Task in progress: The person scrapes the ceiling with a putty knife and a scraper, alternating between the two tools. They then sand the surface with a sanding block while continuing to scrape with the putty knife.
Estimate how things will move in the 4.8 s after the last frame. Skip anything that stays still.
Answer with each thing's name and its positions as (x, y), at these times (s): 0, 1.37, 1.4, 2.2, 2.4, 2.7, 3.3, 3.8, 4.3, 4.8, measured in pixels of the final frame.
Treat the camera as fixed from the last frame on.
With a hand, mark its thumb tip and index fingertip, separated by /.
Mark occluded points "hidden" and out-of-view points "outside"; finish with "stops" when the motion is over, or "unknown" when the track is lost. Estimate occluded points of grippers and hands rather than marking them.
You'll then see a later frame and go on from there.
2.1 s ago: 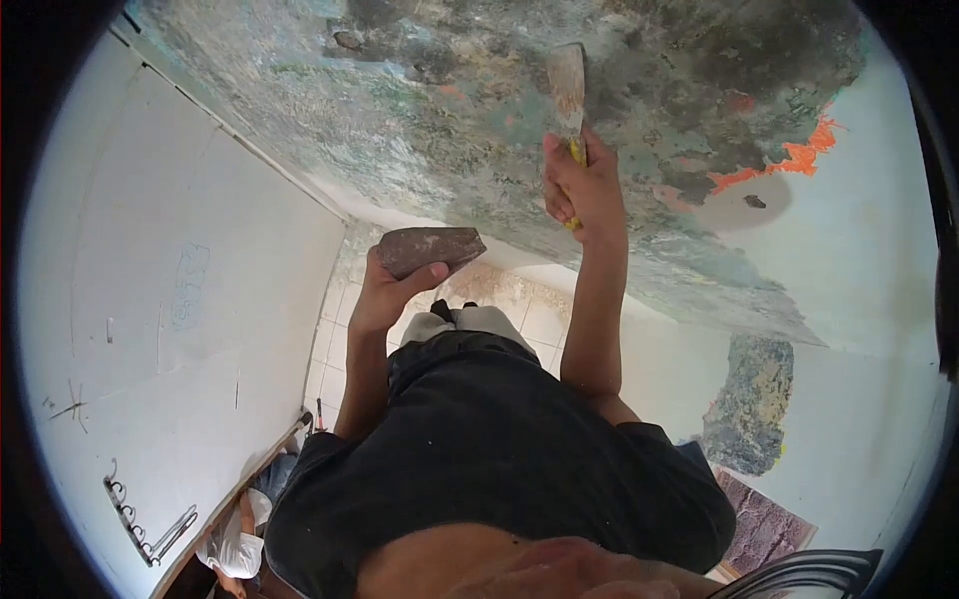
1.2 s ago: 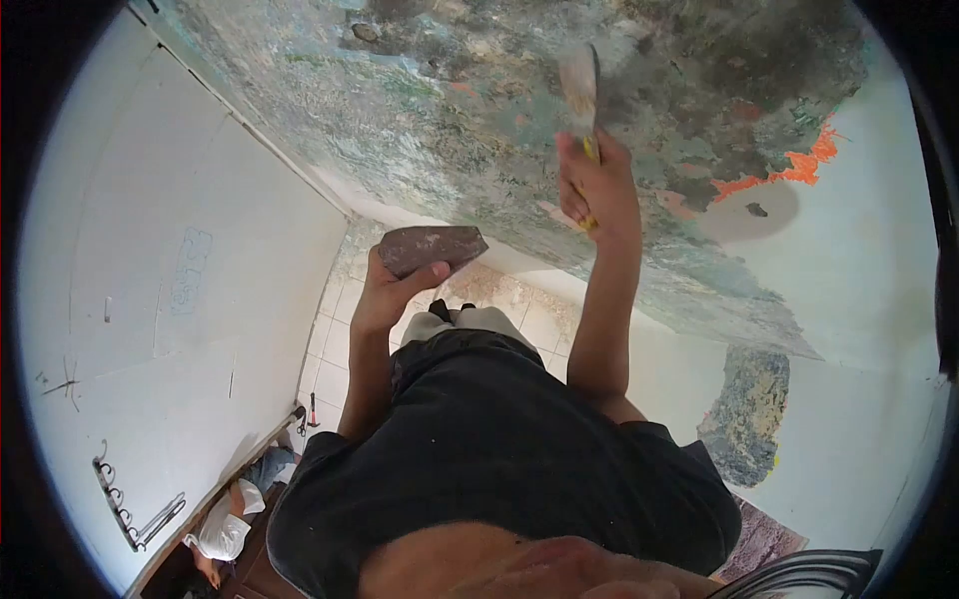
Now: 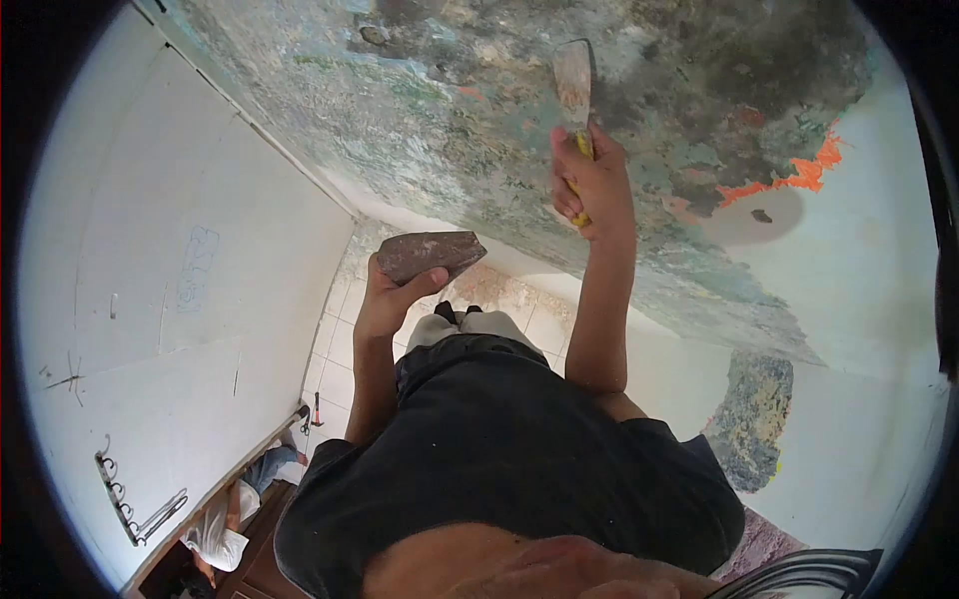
putty knife with yellow handle: (578, 120) (574, 110) (573, 109) (569, 106) (564, 102) (567, 108) (568, 110) (569, 114) (604, 229) (720, 268)
brown sanding block: (430, 255) (422, 245) (424, 246) (419, 245) (423, 247) (423, 243) (424, 242) (435, 242) (407, 86) (594, 156)
left hand: (442, 269)/(443, 238) (433, 264)/(434, 237) (435, 264)/(436, 237) (432, 265)/(431, 235) (437, 271)/(439, 234) (437, 265)/(437, 236) (433, 261)/(436, 229) (446, 261)/(446, 231) (433, 81)/(434, 53) (580, 179)/(596, 165)
right hand: (553, 127)/(557, 136) (549, 123)/(548, 121) (547, 120)/(546, 117) (543, 117)/(551, 130) (535, 114)/(542, 121) (540, 117)/(544, 127) (542, 116)/(548, 127) (539, 129)/(535, 120) (589, 236)/(591, 205) (706, 276)/(699, 271)

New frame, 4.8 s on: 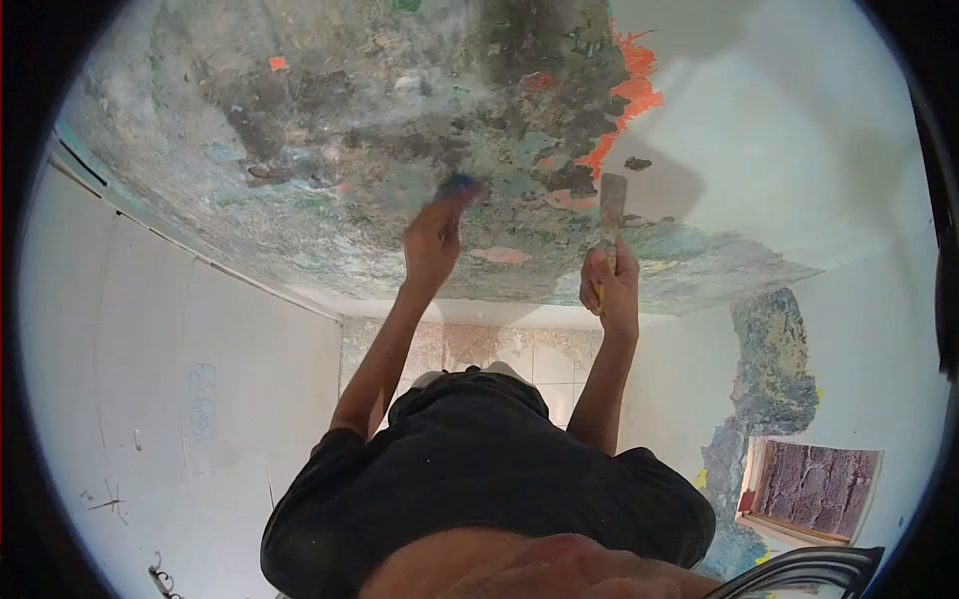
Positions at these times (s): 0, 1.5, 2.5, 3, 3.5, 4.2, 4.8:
putty knife with yellow handle: (610, 235) (641, 149) (645, 143) (643, 145) (642, 142) (645, 140) (644, 133)
brown sanding block: (454, 195) (449, 270) (443, 263) (439, 262) (432, 264) (429, 271) (429, 273)
left hand: (451, 219)/(458, 201) (455, 277)/(456, 258) (454, 269)/(448, 253) (447, 270)/(443, 250) (444, 272)/(440, 254) (439, 282)/(437, 263) (440, 280)/(435, 259)
right hand: (597, 250)/(591, 249) (634, 153)/(616, 150) (642, 148)/(633, 165) (636, 149)/(628, 162) (636, 145)/(628, 157) (646, 143)/(638, 157) (643, 142)/(638, 157)

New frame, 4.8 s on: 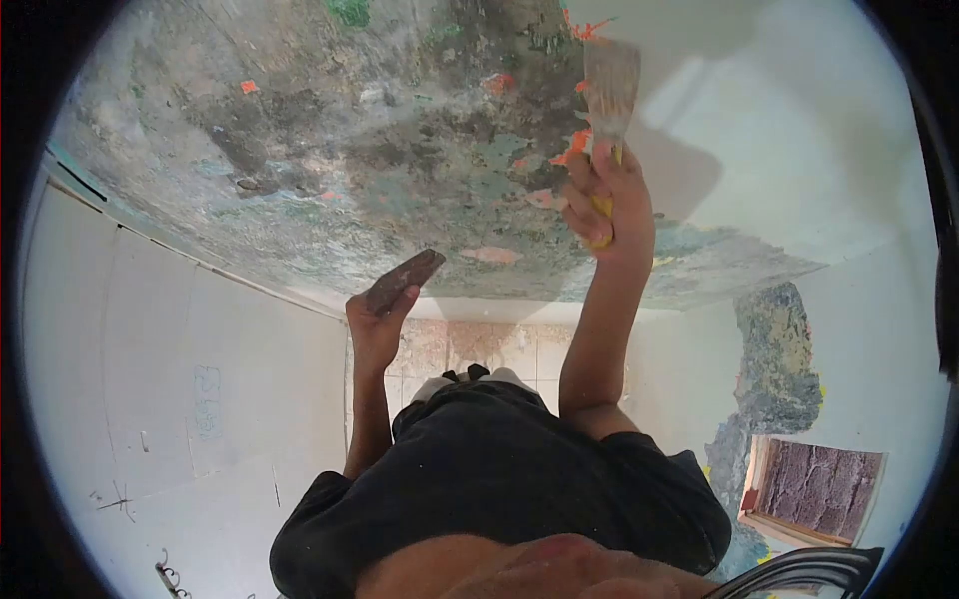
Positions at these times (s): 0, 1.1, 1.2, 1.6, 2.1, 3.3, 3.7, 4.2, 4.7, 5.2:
putty knife with yellow handle: (607, 130) (596, 116) (596, 134) (597, 129) (596, 118) (597, 115) (595, 127) (588, 121) (588, 122) (593, 114)
brown sanding block: (405, 280) (402, 267) (401, 266) (395, 273) (398, 280) (391, 290) (393, 286) (389, 282) (372, 278) (367, 276)
left hand: (415, 287)/(410, 266) (412, 276)/(410, 254) (412, 274)/(410, 251) (407, 280)/(405, 259) (409, 289)/(408, 266) (400, 300)/(401, 277) (400, 296)/(399, 273) (399, 290)/(401, 268) (381, 287)/(382, 265) (375, 283)/(377, 264)
right hand: (605, 140)/(602, 156) (594, 126)/(583, 134) (588, 134)/(582, 146) (592, 134)/(587, 146) (590, 126)/(586, 146) (595, 122)/(571, 90) (592, 124)/(569, 88) (580, 117)/(562, 87) (585, 114)/(564, 78) (592, 115)/(570, 78)

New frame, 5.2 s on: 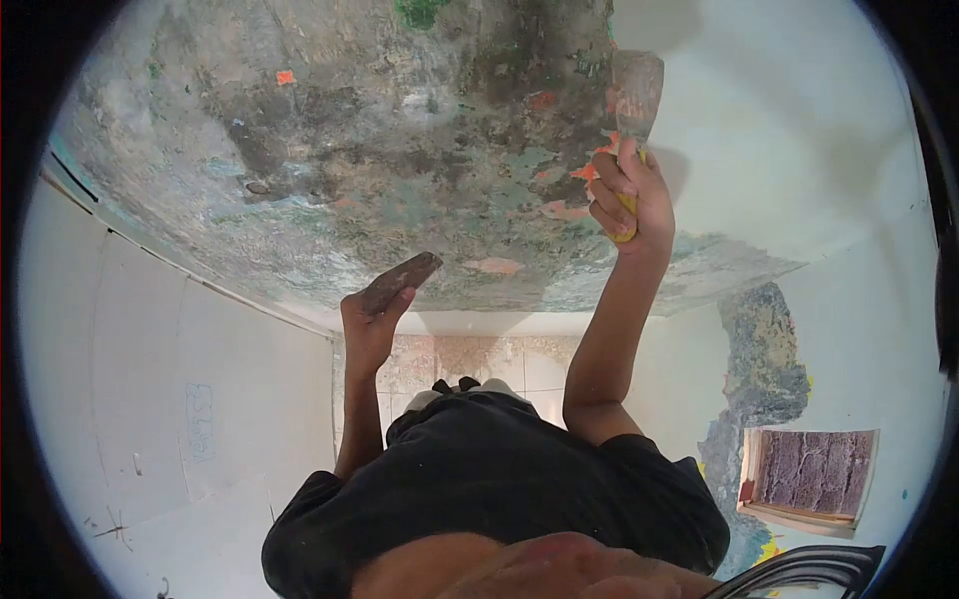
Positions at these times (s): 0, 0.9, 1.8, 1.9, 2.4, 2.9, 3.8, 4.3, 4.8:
putty knife with yellow handle: (632, 135) (631, 137) (633, 127) (633, 126) (635, 120) (637, 118) (630, 116) (633, 116) (633, 95)
brown sanding block: (400, 282) (406, 275) (423, 252) (426, 254) (426, 251) (438, 248) (418, 268) stops
left hand: (410, 288)/(409, 270) (418, 285)/(416, 266) (433, 259)/(427, 244) (435, 263)/(431, 246) (438, 258)/(435, 238) (447, 257)/(448, 239) (432, 274)/(432, 251) (424, 271)/(427, 248) (426, 279)/(426, 258)

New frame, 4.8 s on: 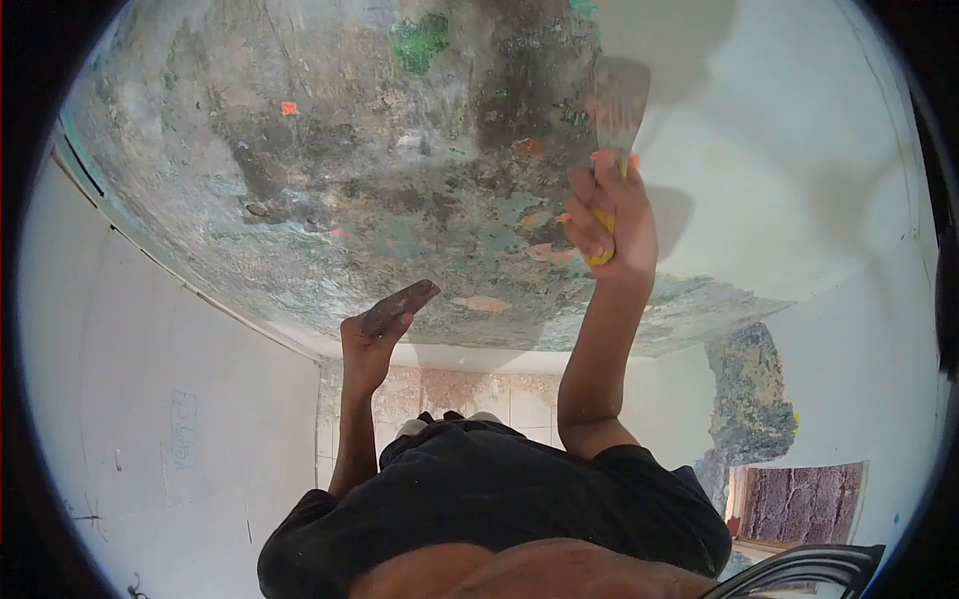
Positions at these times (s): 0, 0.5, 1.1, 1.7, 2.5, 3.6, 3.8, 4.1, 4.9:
putty knife with yellow handle: (613, 145) (615, 131) (615, 136) (614, 123) (601, 103) (580, 92) (577, 91) (571, 83) (542, 11)
brown sanding block: (399, 307) (397, 308) (392, 311) (386, 315) (377, 327) (364, 342) (358, 348) (347, 356) (337, 358)
left hand: (409, 315)/(411, 295) (405, 317)/(407, 294) (402, 320)/(404, 297) (397, 324)/(396, 302) (390, 333)/(388, 310) (375, 349)/(372, 324) (369, 357)/(367, 331) (360, 364)/(358, 338) (349, 366)/(345, 340)
right hand: (617, 149)/(594, 112) (625, 136)/(596, 95) (622, 136)/(592, 97) (618, 122)/(590, 80) (606, 96)/(572, 56) (578, 78)/(554, 44) (573, 87)/(550, 53) (564, 70)/(543, 47) (546, 3)/outside

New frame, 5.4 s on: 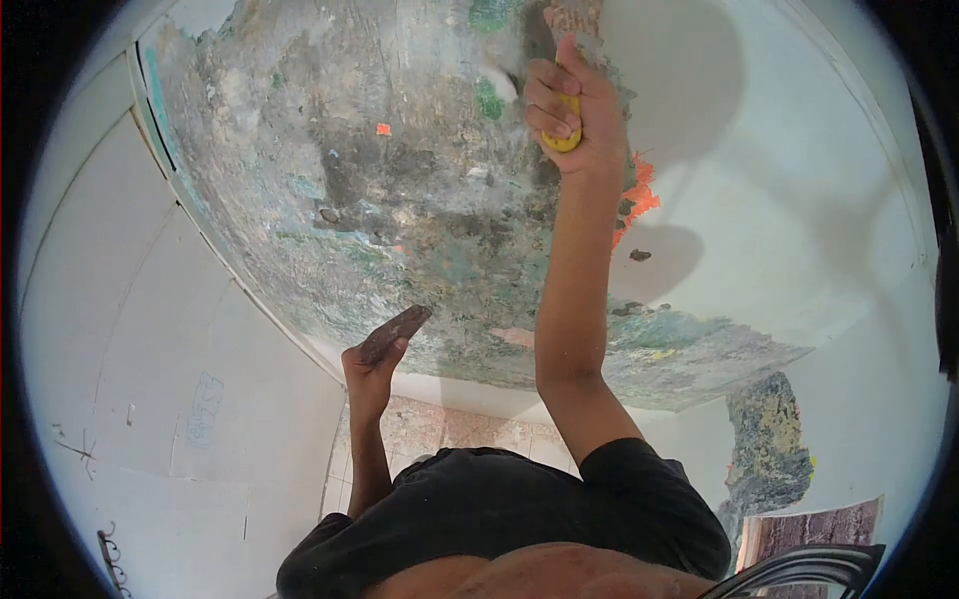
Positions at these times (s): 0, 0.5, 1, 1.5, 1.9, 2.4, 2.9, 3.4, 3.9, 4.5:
putty knife with yellow handle: (571, 45) (564, 66) (570, 71) (568, 70) (568, 55) (582, 132) (581, 127) (571, 96) (582, 72) (594, 45)
brown sanding block: (394, 332) (394, 329) (394, 330) (390, 332) (394, 331) (388, 334) (419, 321) (415, 310) (420, 310) (408, 311)
left hand: (406, 338)/(406, 317) (404, 335)/(403, 315) (405, 339)/(404, 316) (400, 341)/(398, 321) (406, 339)/(406, 316) (397, 340)/(398, 323) (427, 329)/(430, 312) (422, 318)/(428, 300) (427, 318)/(429, 301) (416, 318)/(417, 302)
right hand: (578, 43)/(550, 20) (563, 55)/(557, 68) (576, 61)/(550, 40) (566, 66)/(546, 51) (566, 47)/(543, 37) (592, 128)/(566, 100) (561, 156)/(595, 113) (549, 113)/(585, 81) (556, 85)/(597, 54) (568, 62)/(608, 31)

